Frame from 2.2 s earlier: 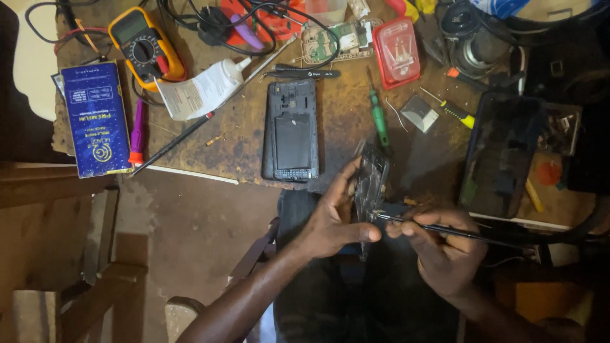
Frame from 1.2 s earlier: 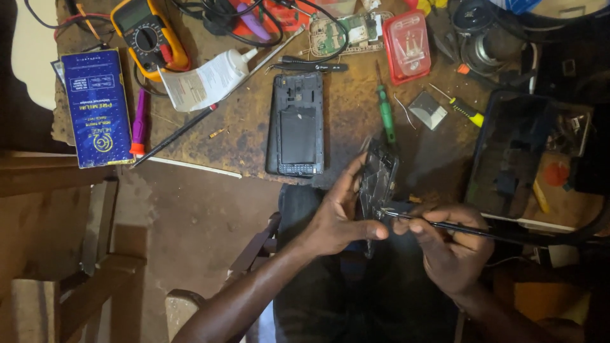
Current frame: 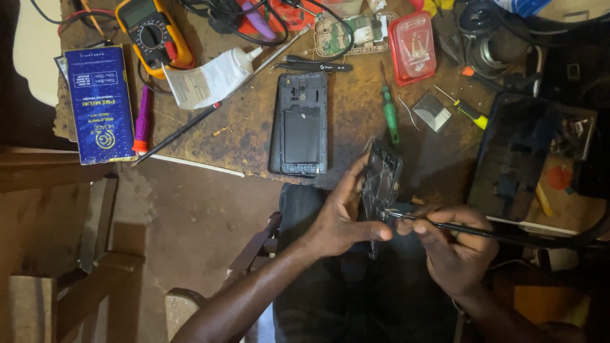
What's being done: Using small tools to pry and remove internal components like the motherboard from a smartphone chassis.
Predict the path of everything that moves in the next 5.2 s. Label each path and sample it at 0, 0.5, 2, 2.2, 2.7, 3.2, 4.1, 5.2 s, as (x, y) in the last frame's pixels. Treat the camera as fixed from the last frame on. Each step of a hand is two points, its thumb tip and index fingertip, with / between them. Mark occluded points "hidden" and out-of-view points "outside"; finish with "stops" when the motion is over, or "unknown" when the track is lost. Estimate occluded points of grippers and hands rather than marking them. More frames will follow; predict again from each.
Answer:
straight black tweezers: (441, 225) (441, 224) (442, 224) (442, 224) (442, 223) (441, 223) (440, 225) (417, 184)
right hand: (419, 222)/(431, 218) (420, 222)/(432, 217) (420, 222)/(434, 218) (420, 222)/(434, 217) (421, 222)/(433, 217) (421, 221)/(433, 217) (422, 225)/(433, 222) (419, 199)/(425, 171)

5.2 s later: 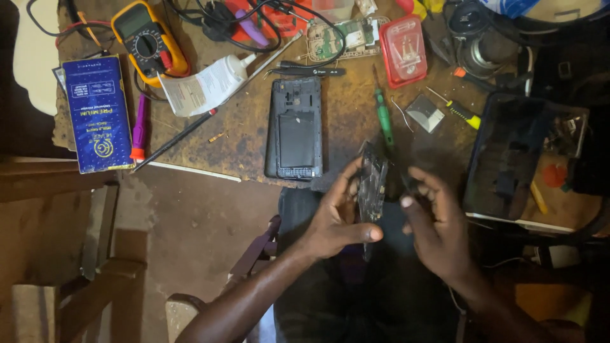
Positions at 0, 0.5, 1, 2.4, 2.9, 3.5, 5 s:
smartphone with cracked screen: (371, 195) (368, 195) (347, 188) (360, 193) (360, 193) (359, 248) (362, 191)
straight black tweezers: (410, 186) (404, 153) (403, 134) stops
black phone battery with white label: hidden hidden (351, 199) (363, 208) (363, 214) (354, 263) (365, 204)
left hand: (381, 236)/(365, 154) (374, 230)/(362, 156) (330, 193)/(374, 165) (348, 198)/(383, 173) (344, 207)/(379, 166) (320, 279)/(397, 232) (350, 217)/(373, 166)
right hand: (413, 200)/(418, 172) (414, 186)/(407, 156) (397, 194)/(406, 178) (375, 235)/(370, 216) (369, 250)/(366, 238) (354, 283)/(348, 280) (372, 229)/(366, 216)

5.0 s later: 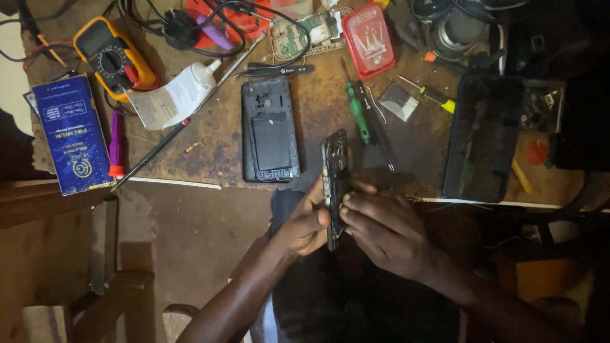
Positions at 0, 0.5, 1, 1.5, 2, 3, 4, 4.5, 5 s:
smartphone with cracked screen: (335, 189) (337, 189) (339, 191) (341, 191) (341, 190) (339, 191) (341, 190) (346, 191) (353, 195)
left hand: (325, 216)/(348, 161) (335, 220)/(343, 153) (340, 224)/(342, 155) (342, 227)/(343, 153) (340, 224)/(343, 153) (340, 224)/(345, 151) (341, 226)/(346, 148) (347, 222)/(343, 152) (353, 221)/(350, 163)
right hand: (348, 226)/(340, 213) (355, 225)/(341, 213) (356, 225)/(339, 214) (352, 225)/(339, 217) (351, 224)/(340, 217) (352, 223)/(337, 216) (352, 224)/(338, 214) (352, 224)/(345, 217) (368, 221)/(366, 206)

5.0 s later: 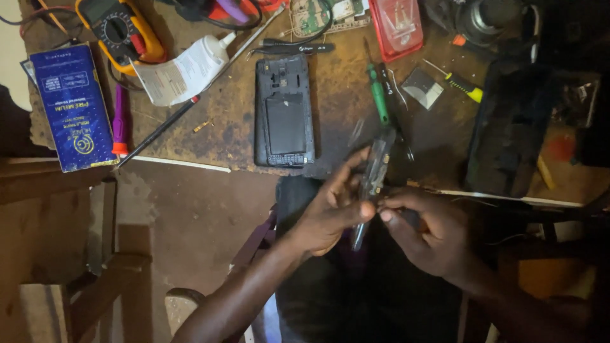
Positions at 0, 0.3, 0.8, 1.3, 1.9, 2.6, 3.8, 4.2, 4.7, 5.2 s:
left hand: (373, 212)/(370, 152) (384, 214)/(371, 149) (395, 219)/(372, 147) (397, 222)/(372, 148) (396, 222)/(371, 150) (396, 225)/(374, 150) stops
right hand: (389, 213)/(388, 197) (406, 193)/(405, 175) (404, 194)/(400, 183) (400, 198)/(400, 193) (402, 201)/(399, 195) (408, 208)/(400, 198) (415, 205)/(405, 199) (402, 209)/(401, 204) (398, 218)/(400, 205) (403, 213)/(401, 209)

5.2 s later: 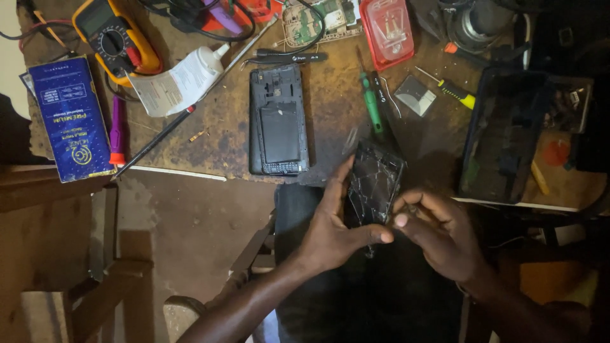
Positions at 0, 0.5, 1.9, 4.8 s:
right hand: (397, 218)/(395, 214) (394, 219)/(394, 214) (391, 214)/(396, 212) outside

